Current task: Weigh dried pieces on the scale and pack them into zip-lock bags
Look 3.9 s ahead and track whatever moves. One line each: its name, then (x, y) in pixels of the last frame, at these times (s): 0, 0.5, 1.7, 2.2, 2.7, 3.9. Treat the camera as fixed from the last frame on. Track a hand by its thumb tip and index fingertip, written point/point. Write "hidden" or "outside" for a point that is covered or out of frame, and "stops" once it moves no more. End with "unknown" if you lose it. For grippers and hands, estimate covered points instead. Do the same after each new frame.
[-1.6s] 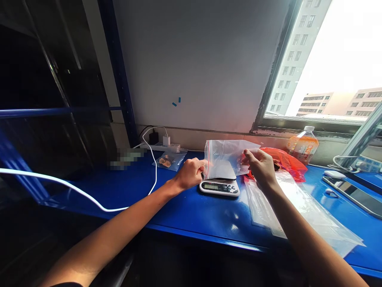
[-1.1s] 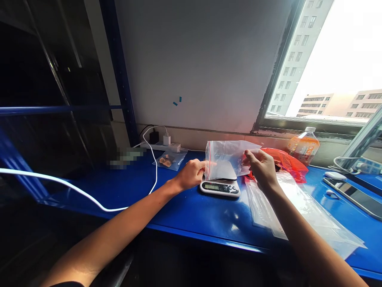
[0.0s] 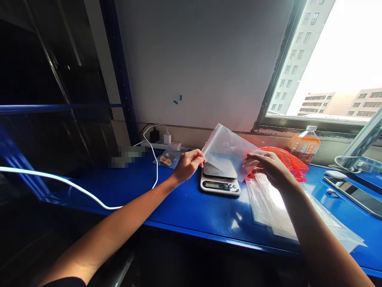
clear zip-lock bag: (229, 153) (219, 168) (220, 196) (219, 207) (219, 210) (210, 190)
left hand: (203, 159)/(204, 164) (193, 150)/(193, 155) (211, 163)/(209, 166) (217, 176)/(216, 178) (214, 177)/(212, 182) (199, 159)/(197, 164)
right hand: (247, 155)/(246, 161) (237, 197)/(234, 207) (229, 165)/(228, 167) (218, 177)/(218, 178) (218, 176)/(218, 180) (231, 162)/(232, 166)

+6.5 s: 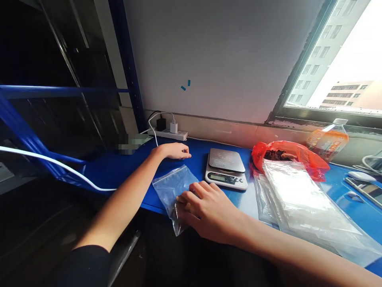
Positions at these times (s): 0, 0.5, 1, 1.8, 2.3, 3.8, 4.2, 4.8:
clear zip-lock bag for dried slices: (177, 195) (186, 183) (188, 189) (197, 211) (199, 209) (280, 115) (299, 135) (307, 144)
left hand: (191, 158)/(187, 159) (188, 162)/(187, 163) (187, 167)/(185, 168) (198, 178)/(193, 177) (200, 176)/(196, 176) (280, 65)/(267, 86) (224, 136)/(238, 127) (189, 152)/(198, 150)
right hand: (183, 213)/(184, 202) (187, 202)/(192, 193) (194, 177)/(193, 170) (201, 173)/(201, 174) (209, 179)/(198, 176) (280, 181)/(255, 177) unknown

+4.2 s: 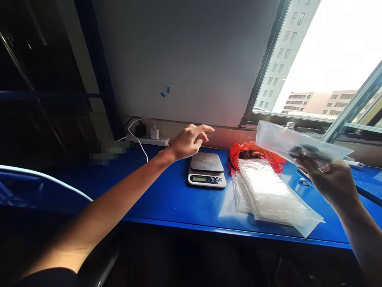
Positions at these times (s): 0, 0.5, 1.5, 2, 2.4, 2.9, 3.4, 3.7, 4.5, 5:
clear zip-lock bag for dried slices: (260, 137) (270, 143) (267, 134) (263, 131) (265, 122) (227, 146) (222, 180) (222, 189) (223, 215) (219, 205)
left hand: (202, 140)/(214, 132) (171, 158)/(180, 154) (169, 157)/(178, 151) (172, 159)/(182, 152) (179, 157)/(186, 154) (200, 160)/(198, 165) (197, 158)/(195, 164) (200, 160)/(197, 164) (204, 176)/(204, 180) (203, 170)/(202, 175)

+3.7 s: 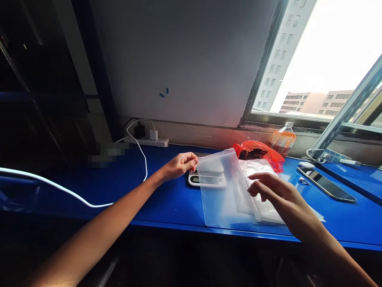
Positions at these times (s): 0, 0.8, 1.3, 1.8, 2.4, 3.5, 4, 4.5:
clear zip-lock bag for dried slices: (223, 190) (225, 216) (221, 206) (214, 214) (238, 183) (285, 192) hidden hidden
stack of clear zip-lock bags: (269, 198) (269, 198) (269, 198) (269, 198) (269, 198) (286, 205) (279, 204) (284, 201)
left hand: (200, 161)/(198, 165) (205, 177)/(205, 181) (204, 171)/(203, 176) (198, 179)/(193, 191) (216, 162)/(212, 170) (279, 201)/(269, 185) (267, 190)/(257, 173) (268, 195)/(273, 175)
right hand: (253, 180)/(248, 180) (211, 170)/(205, 163) (209, 171)/(200, 164) (222, 176)/(219, 165) (258, 159)/(257, 153) unknown

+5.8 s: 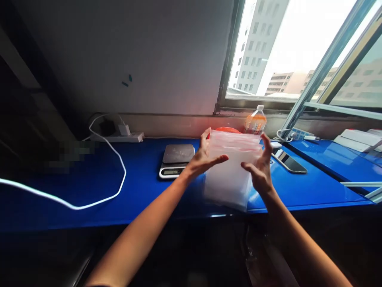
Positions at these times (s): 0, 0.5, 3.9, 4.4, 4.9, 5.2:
stack of clear zip-lock bags: (230, 169) (229, 167) (241, 180) (241, 184) stops
red plastic bag of dried pieces: (227, 132) (227, 132) (227, 132) (227, 132) (228, 141) (228, 141)
left hand: (231, 158)/(219, 133) (223, 141)/(221, 139) (225, 159)/(221, 154) (229, 168)/(220, 160) (215, 146)/(209, 144) (211, 145)/(209, 141)
right hand: (241, 162)/(259, 134) (239, 153)/(260, 131) unknown

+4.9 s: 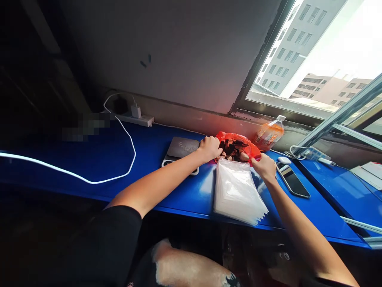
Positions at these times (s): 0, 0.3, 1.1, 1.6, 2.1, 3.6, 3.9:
red plastic bag of dried pieces: (236, 149) (235, 149) (231, 147) (229, 145) stops
left hand: (221, 149)/(215, 144) (217, 146)/(216, 141) (215, 141)/(214, 138) (215, 137)/(211, 130) (220, 154)/(221, 155) (213, 157)/(213, 157) (212, 160)/(212, 159)
right hand: (250, 156)/(253, 158) (252, 155)/(255, 152) (250, 148)/(251, 146) (251, 148)/(248, 147) (238, 150)/(234, 153) (221, 155)/(222, 159) (220, 156)/(221, 158)

